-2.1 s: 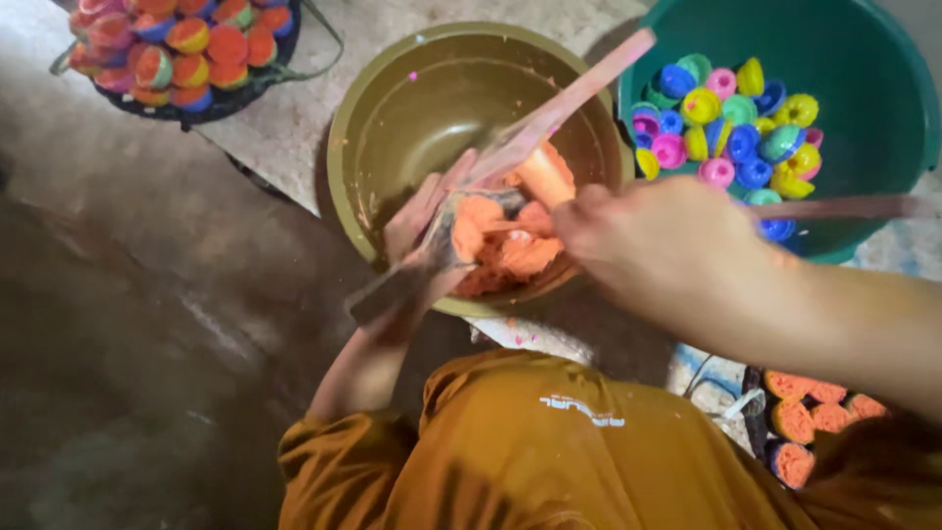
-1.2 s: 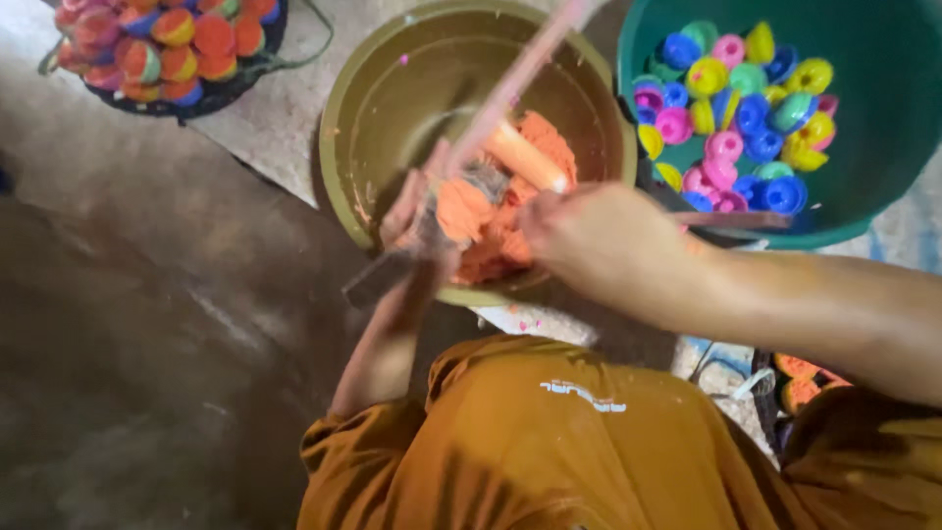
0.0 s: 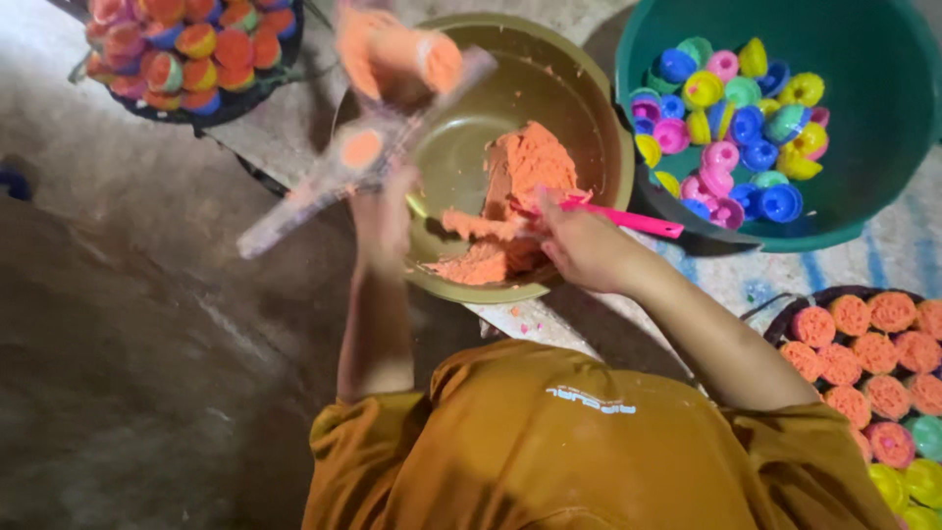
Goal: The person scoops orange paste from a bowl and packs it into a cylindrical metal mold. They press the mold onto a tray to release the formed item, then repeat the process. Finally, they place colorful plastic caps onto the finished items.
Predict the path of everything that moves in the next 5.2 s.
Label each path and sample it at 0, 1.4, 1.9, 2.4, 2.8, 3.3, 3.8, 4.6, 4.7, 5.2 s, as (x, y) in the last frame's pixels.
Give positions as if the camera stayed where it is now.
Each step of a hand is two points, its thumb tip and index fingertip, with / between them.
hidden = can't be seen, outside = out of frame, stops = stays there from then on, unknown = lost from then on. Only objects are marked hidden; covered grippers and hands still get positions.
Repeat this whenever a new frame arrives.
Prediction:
brass cylinder mold with wooden handles: (358, 153) outside (927, 459) (906, 421) (913, 429) (920, 428) (905, 425) outside outside outside
plunger with wooden handles: (386, 52) outside outside outside outside outside outside outside outside outside
flat scraping knife: (500, 227) (540, 158) stops
left hand: (407, 170)/(398, 147) outside (925, 350)/outside (894, 320)/(917, 335) (898, 325)/(922, 337) (909, 317)/(935, 331) (897, 315)/outside outside outside (924, 304)/(933, 332)
right hand: (549, 243)/(541, 186) outside outside outside/(925, 513) outside outside outside outside outside outside

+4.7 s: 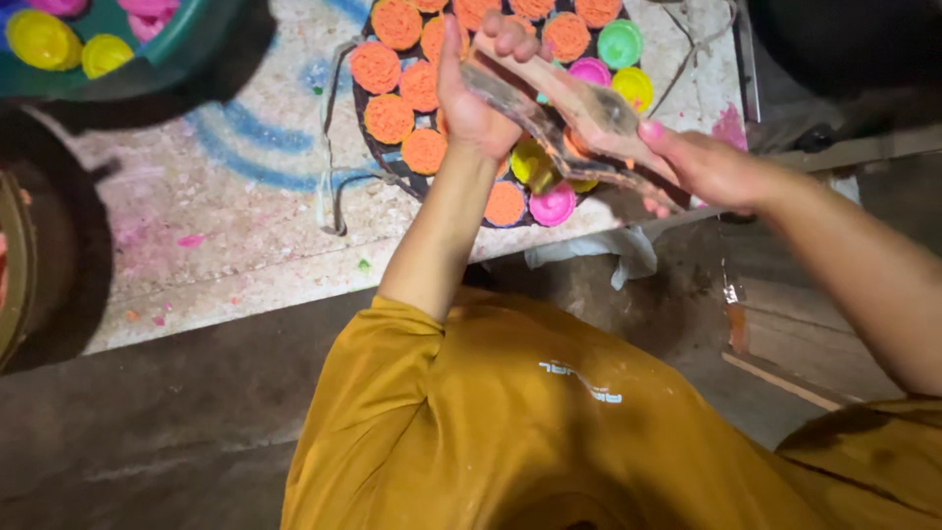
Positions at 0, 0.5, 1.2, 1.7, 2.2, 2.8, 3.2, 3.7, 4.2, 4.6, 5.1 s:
brass cylinder mold with wooden handles: (551, 144) (550, 138) (540, 139) (548, 129) (562, 107) (640, 160) (652, 186) (657, 184) (648, 173) (466, 182) outside
plunger with wooden handles: (601, 121) (580, 109) (573, 113) (578, 103) (590, 87) (676, 162) (689, 178) (694, 174) (684, 161) (500, 157) outside
left hand: (444, 19)/(488, 33) (440, 30)/(470, 54) (439, 18)/(467, 49) (445, 22)/(473, 45) (502, 117)/(518, 116) (511, 177)/(510, 166) (505, 187)/(507, 165) (514, 194)/(515, 164) (244, 198)/(283, 231) outside outside
right hand: (646, 125)/(627, 186) (615, 121)/(643, 175) (611, 124)/(625, 174) (619, 112)/(635, 148) (642, 117)/(631, 160) (688, 217)/(639, 217) (694, 239)/(642, 241) (694, 237)/(642, 238) (679, 231)/(630, 217) (520, 244)/(470, 251) (68, 458)/(81, 378)

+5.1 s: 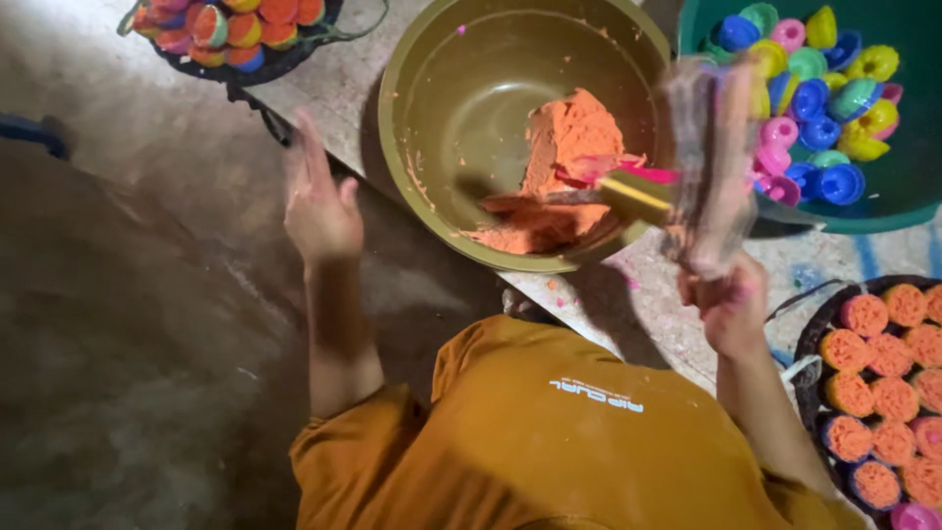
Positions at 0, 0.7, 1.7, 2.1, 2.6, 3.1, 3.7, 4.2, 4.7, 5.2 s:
brass cylinder mold with wooden handles: (677, 184) (535, 185) (452, 268) (429, 219) (400, 226) (412, 231) (408, 229) (406, 222) (377, 166) (472, 214)
plunger with wooden handles: (726, 177) (586, 190) (614, 347) (540, 131) (449, 126) (460, 134) (453, 129) (447, 122) (413, 58) (559, 156)
flat scraping knife: (559, 197) (559, 197) (559, 197) (559, 197) (573, 214) (528, 243) (532, 266) (551, 269) (599, 240) (657, 236)
left hand: (354, 189)/(303, 129) (452, 196)/(447, 167) (479, 308)/(505, 281) (475, 247)/(483, 227) (439, 223)/(419, 194) (447, 224)/(433, 195) (442, 215)/(429, 189) (442, 213)/(432, 190) (408, 185)/(392, 144) (527, 235)/(520, 196)
right hand: (727, 287)/(685, 250) (631, 254)/(611, 251) (703, 330)/(675, 325) (653, 137)/(648, 82) (621, 211)/(618, 205) (552, 247)/(541, 234) (589, 272)/(545, 249) (609, 261)/(558, 241) (665, 247)/(639, 237) (578, 240)/(572, 211)

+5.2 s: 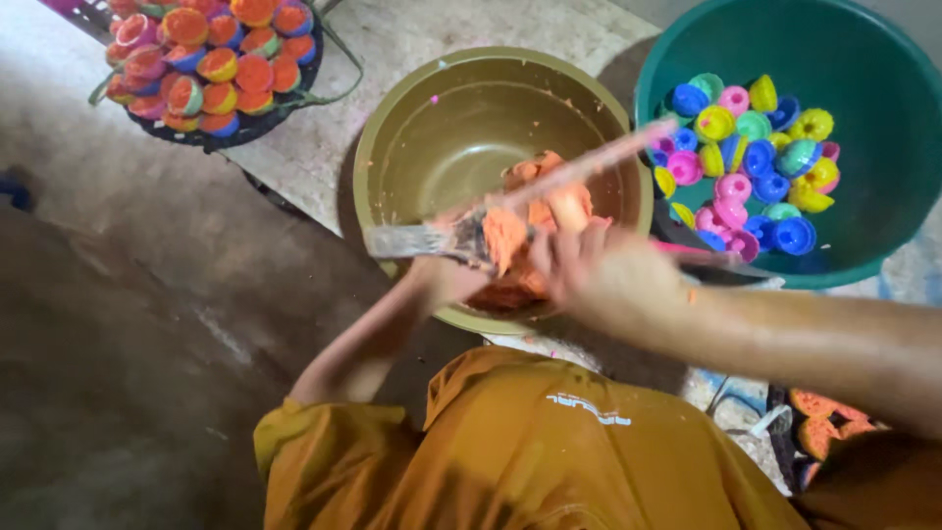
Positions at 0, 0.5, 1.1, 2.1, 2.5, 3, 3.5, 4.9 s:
brass cylinder mold with wooden handles: (474, 238) (475, 232) (458, 214) (481, 233) (455, 218) (390, 170) (428, 158) (765, 402)
plunger with wooden handles: (556, 184) (547, 162) (537, 138) (545, 160) (521, 121) (422, 81) (436, 18) outside
flat scraping knife: (648, 259) (594, 221) (552, 210) (648, 266) (575, 214) (527, 164) (528, 142) (595, 207)
left hand: (528, 258)/(520, 221) (514, 237)/(506, 213) (482, 208)/(487, 202) (502, 205)/(499, 168) (490, 206)/(468, 146) (456, 162)/(412, 111) (469, 139)/(416, 86) (828, 438)/(828, 417)
right hand: (577, 261)/(570, 234) (680, 230)/(655, 216) (613, 245)/(605, 225) (559, 260)/(554, 241) (670, 244)/(648, 214) (657, 219)/(604, 154) (582, 195)/(561, 165) outside

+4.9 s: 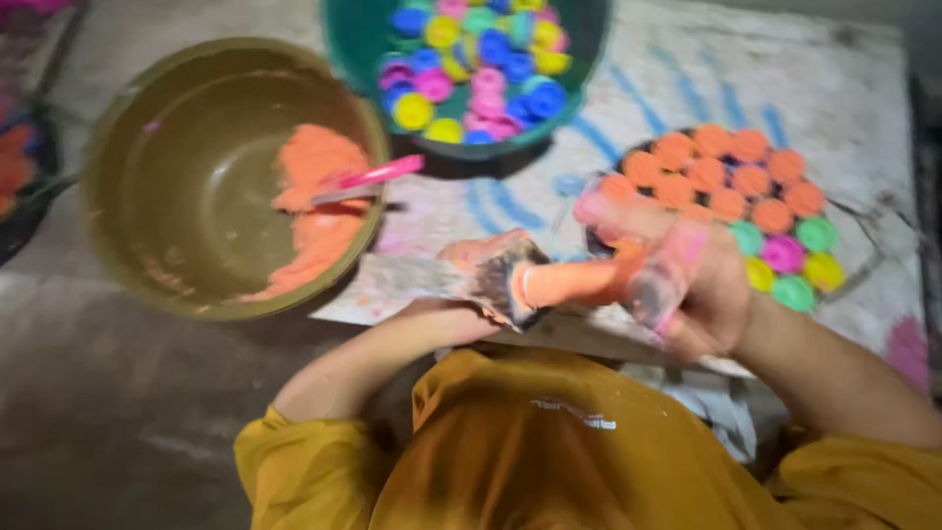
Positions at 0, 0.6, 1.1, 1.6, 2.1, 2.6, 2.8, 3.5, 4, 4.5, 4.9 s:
brass cylinder mold with wooden handles: (500, 280) (731, 237) (743, 253) (723, 237) (726, 236) (776, 230) (761, 256) (769, 249) stops
plunger with wooden handles: (640, 277) (839, 253) (816, 254) (772, 252) (782, 250) (838, 249) (828, 276) (818, 262) (813, 261) (811, 255) (816, 252)
left hand: (551, 280)/(556, 260) (774, 293)/(790, 248) (727, 142)/(760, 140) (704, 144)/(722, 150) (710, 134)/(744, 179) (660, 255)/(690, 218) (767, 209)/(776, 179) (756, 155)/(760, 166) (757, 150)/(763, 164) (761, 140)/(767, 154) (759, 135)/(767, 154)
right hand: (650, 305)/(628, 228) (936, 321)/(796, 311) (855, 305)/(787, 320) (800, 291)/(747, 289) (818, 296)/(755, 305) (864, 304)/(787, 295) (864, 326)/(788, 310) (842, 295)/(796, 316) (830, 298)/(812, 347) (832, 286)/(814, 339) (831, 283)/(817, 328)

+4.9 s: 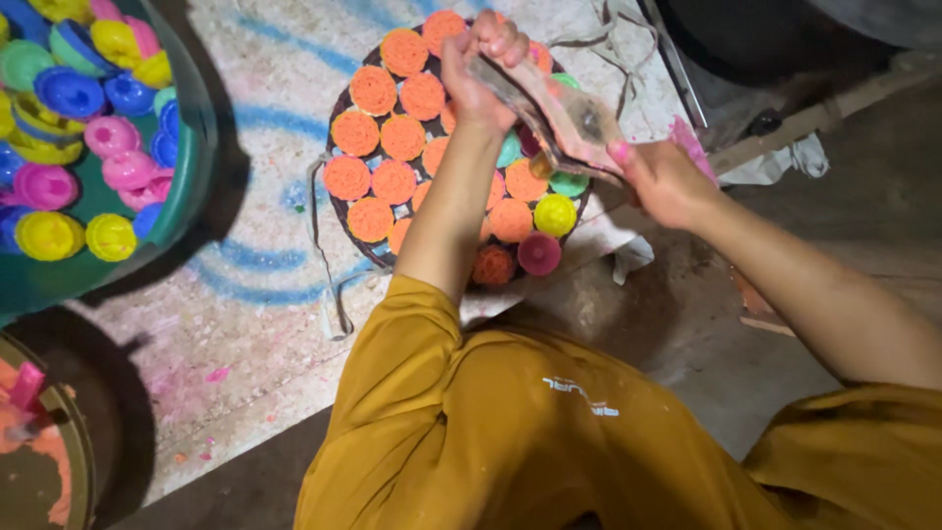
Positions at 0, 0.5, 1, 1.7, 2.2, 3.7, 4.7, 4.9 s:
brass cylinder mold with wooden handles: (545, 140) (550, 116) (645, 104) (546, 116) (534, 109) (652, 108) (524, 272) (325, 459)
plunger with wooden handles: (584, 125) (599, 105) (696, 100) (571, 84) (552, 84) (696, 100) (549, 203) (370, 463)
left hand: (458, 31)/(480, 47) (516, 112)/(530, 126) (529, 168)/(530, 161) (458, 4)/(477, 25) (447, 7)/(460, 35) (510, 139)/(522, 121) (526, 391)/(486, 326) (394, 511)/(379, 449)
right hand: (612, 149)/(628, 189) (639, 140)/(629, 175) (719, 155)/(658, 165) (610, 92)/(625, 149) (589, 93)/(601, 126) (713, 159)/(651, 173) (589, 263)/(533, 318) (456, 461)/(447, 387)

